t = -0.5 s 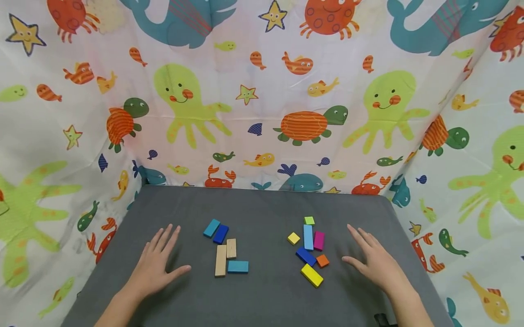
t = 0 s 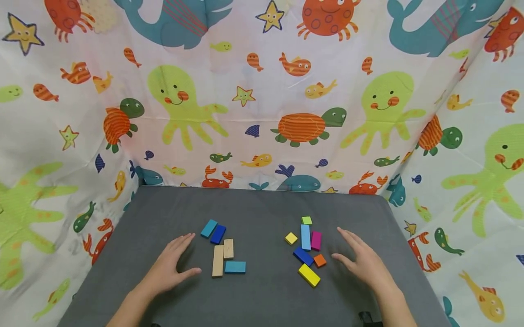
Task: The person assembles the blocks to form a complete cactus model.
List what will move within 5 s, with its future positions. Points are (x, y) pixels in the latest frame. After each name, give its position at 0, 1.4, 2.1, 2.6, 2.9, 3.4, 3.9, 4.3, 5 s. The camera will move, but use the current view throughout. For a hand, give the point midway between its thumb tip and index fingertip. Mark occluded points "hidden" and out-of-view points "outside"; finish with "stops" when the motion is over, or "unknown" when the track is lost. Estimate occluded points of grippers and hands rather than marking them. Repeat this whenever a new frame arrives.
long natural wood block: (218, 261) (218, 261) (217, 262) (235, 261) (255, 274) (268, 286) (269, 291) stops
long light blue block: (305, 237) (305, 237) (305, 237) (305, 237) (305, 237) (305, 237) (304, 237) (305, 233) (288, 237)
left hand: (202, 250) (221, 259) (223, 261) (239, 260) (259, 272) (273, 284) (274, 290) stops
right hand: (335, 241) (313, 235) (308, 235) (308, 235) (308, 234) (306, 237) (306, 236) (307, 231) (290, 236)

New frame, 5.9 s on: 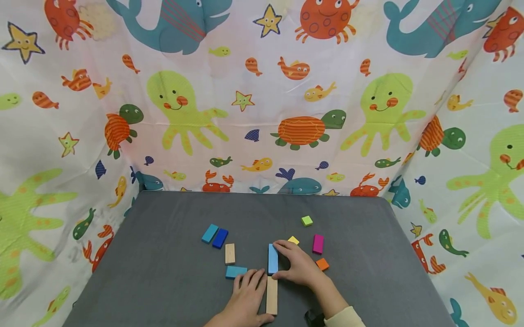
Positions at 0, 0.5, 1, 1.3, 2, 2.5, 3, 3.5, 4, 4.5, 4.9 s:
small yellow square block: (293, 240) (293, 240) (293, 240) (293, 240) (292, 242) (283, 236) (274, 240) stops
left hand: (274, 295) (275, 295) (275, 294) (276, 293) (280, 277) stops
right hand: (274, 258) (273, 260) (272, 257) (272, 257) (292, 240) (284, 236) (275, 239) (273, 241) (276, 234) (287, 235) (298, 238)

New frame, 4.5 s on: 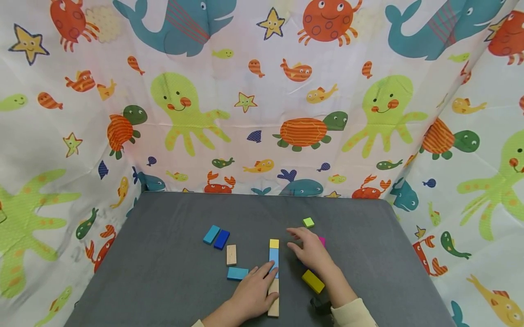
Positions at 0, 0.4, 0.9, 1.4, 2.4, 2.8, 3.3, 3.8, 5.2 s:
dark blue rectangular block: (310, 261) (310, 261) (304, 258) (302, 255) (287, 257) stops
right hand: (288, 236) (300, 239) (304, 254) (301, 254) (285, 255) (286, 251) (298, 251) (312, 263) (309, 277)

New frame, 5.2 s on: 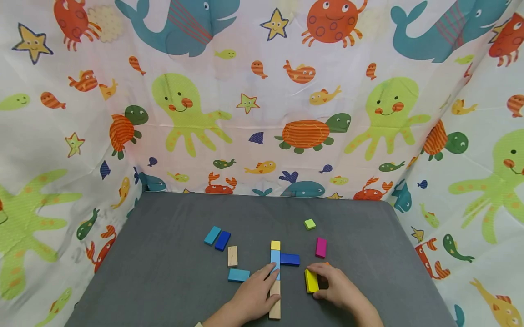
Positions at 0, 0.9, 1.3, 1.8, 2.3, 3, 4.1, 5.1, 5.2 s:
yellow rectangular block: (311, 281) (306, 276) (304, 265) (301, 248) (299, 243) (294, 244) stops
right hand: (310, 280) (304, 277) (303, 263) (300, 247) (299, 243) (294, 243) (317, 237) stops

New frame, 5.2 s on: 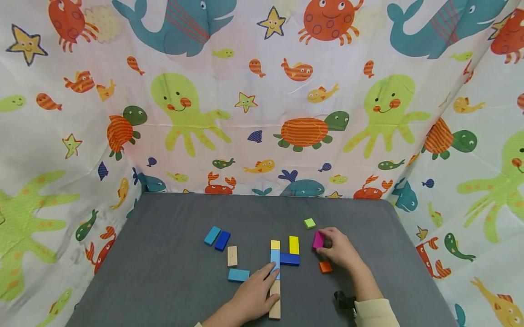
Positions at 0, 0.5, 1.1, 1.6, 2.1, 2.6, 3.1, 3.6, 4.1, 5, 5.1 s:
magenta rectangular block: (318, 240) (303, 227) (294, 226) stops
teal rectangular block: (239, 275) (239, 275) (239, 275) (239, 275) (239, 275) (239, 275) (239, 275) (239, 275) (240, 274) (256, 247) (261, 237)
right hand: (318, 239) (303, 227) (295, 225) (294, 226) (292, 228) (293, 243) (294, 247) (294, 247) unknown

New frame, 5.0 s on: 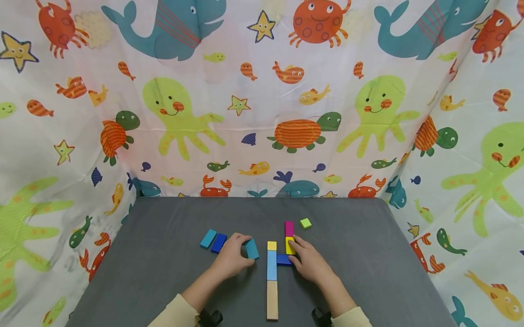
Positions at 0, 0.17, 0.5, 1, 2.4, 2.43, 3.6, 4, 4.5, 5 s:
teal rectangular block: (251, 249) (257, 239) (263, 228) (272, 231) stops
short natural wood block: hidden hidden hidden hidden hidden hidden (236, 255) (250, 235) (263, 217) (267, 215)
left hand: (255, 247) (260, 237) (267, 227) (275, 228) (260, 235) (259, 236) (238, 255) (253, 235) (264, 216) (268, 213)

